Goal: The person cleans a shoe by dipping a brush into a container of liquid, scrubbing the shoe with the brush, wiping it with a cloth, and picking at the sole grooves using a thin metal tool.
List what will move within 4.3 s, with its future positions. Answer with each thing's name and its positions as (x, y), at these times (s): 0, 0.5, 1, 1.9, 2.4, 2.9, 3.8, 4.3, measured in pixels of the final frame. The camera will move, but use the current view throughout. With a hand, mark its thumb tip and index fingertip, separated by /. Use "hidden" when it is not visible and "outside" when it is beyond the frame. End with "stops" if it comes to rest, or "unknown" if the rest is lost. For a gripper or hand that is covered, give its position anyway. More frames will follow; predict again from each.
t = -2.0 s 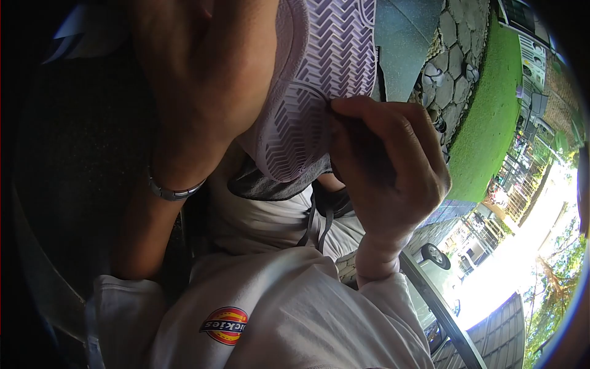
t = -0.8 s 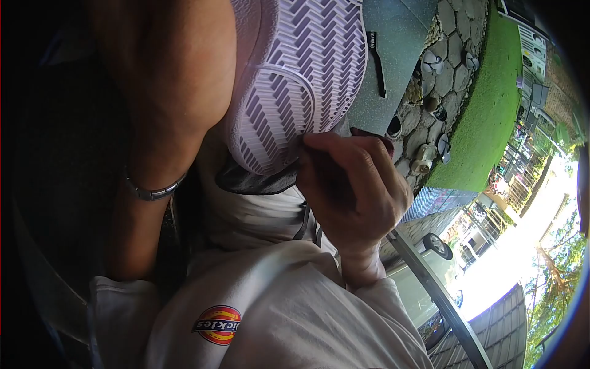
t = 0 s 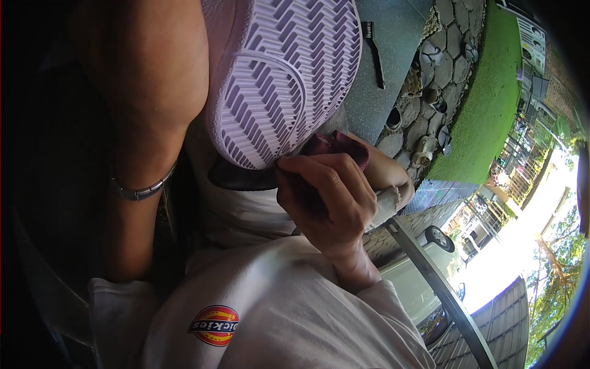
lavender sneaker with herringbone sole: (284, 44) (282, 39) (280, 33) (282, 32) (283, 33) (266, 8) (243, 4) (255, 1)
maroon cloth: (323, 171) (357, 147) (344, 137) (331, 139) (309, 165) (356, 165) (346, 175) (306, 156)
right hand: (286, 175)/(292, 159) (312, 119)/(332, 95) (310, 106)/(321, 82) (299, 114)/(346, 78) (288, 123)/(294, 96) (341, 148)/(370, 122) (252, 182)/(267, 147) (267, 148)/(299, 107)

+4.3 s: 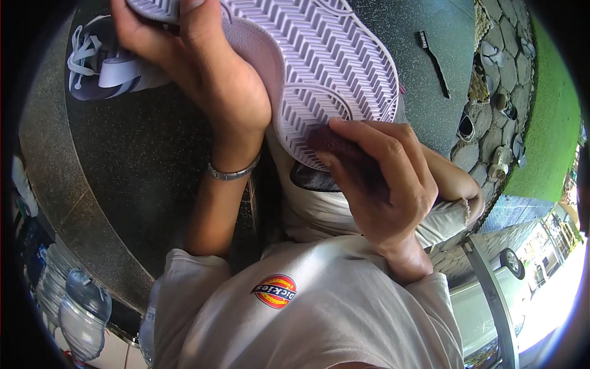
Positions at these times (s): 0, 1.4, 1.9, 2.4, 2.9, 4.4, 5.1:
lavender sneaker with herringbone sole: (300, 51) (304, 66) (303, 66) (304, 69) (320, 76) (300, 56) (287, 60)
maroon cloth: (355, 161) (337, 170) (328, 168) (309, 177) (360, 177) (389, 133) (391, 129)
left hand: outside outside outside outside (134, 16)/outside (172, 14)/outside (174, 22)/outside
right hand: (328, 156)/(344, 125) (328, 150)/(316, 125) (316, 143)/(303, 121) (286, 164)/(276, 142) (308, 238)/(295, 219) (376, 97)/(377, 68) (392, 100)/(378, 64)

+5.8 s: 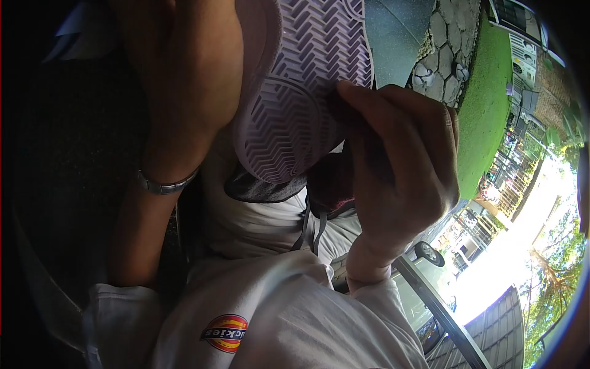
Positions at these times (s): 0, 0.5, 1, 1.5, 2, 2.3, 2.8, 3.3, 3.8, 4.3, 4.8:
lavender sneaker with herringbone sole: (302, 55) (302, 56) (309, 58) (293, 66) (264, 60) (255, 58) (255, 57) (261, 56) (249, 55) (247, 55) (244, 55)
maroon cloth: (348, 155) (340, 150) (385, 175) (387, 186) (375, 182) (353, 168) (327, 174) (320, 179) stops
right hand: (355, 126)/(353, 88) (337, 120)/(342, 85) (437, 139)/(452, 131) (445, 180)/(450, 162) (426, 166)/(442, 150) (374, 139)/(391, 124) (338, 131)/(349, 115) (340, 133)/(350, 111) (340, 132)/(349, 112) (339, 134)/(349, 112) (336, 133)/(347, 117)

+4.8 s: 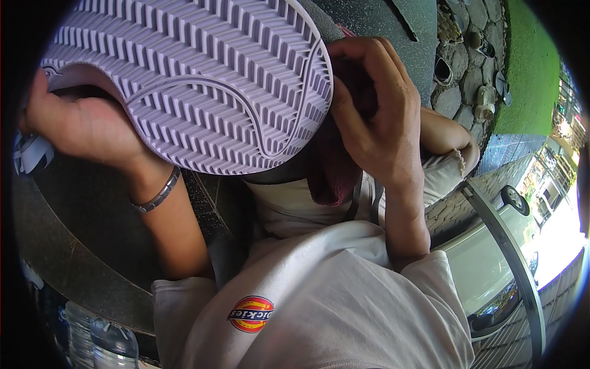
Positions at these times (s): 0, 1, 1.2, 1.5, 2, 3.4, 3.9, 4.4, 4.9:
lavender sneaker with herringbone sole: (189, 55) (166, 49) (167, 48) (178, 50) (191, 52) (198, 55) (199, 54) (200, 57) (201, 59)
maroon cloth: (336, 148) (363, 156) stops
thin metal pick tool: (347, 31) (397, 31) (405, 31) (415, 32) (442, 73) (437, 114) (428, 95) (415, 27) (456, 76)
right hand: (328, 84)/(334, 59) (352, 43)/(348, 31) (351, 53)/(345, 33) (424, 45)/(423, 28) (489, 111)/(495, 92) unknown

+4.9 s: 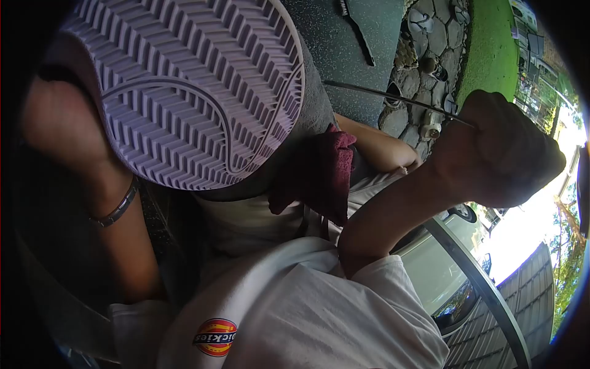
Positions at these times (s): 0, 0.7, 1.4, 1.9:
thin metal pick tool: (415, 103) (399, 146) (384, 181) (377, 162)
right hand: (548, 149)/(522, 174) (438, 93)/(416, 143) (506, 163)/(484, 198) (513, 249)/(475, 264)

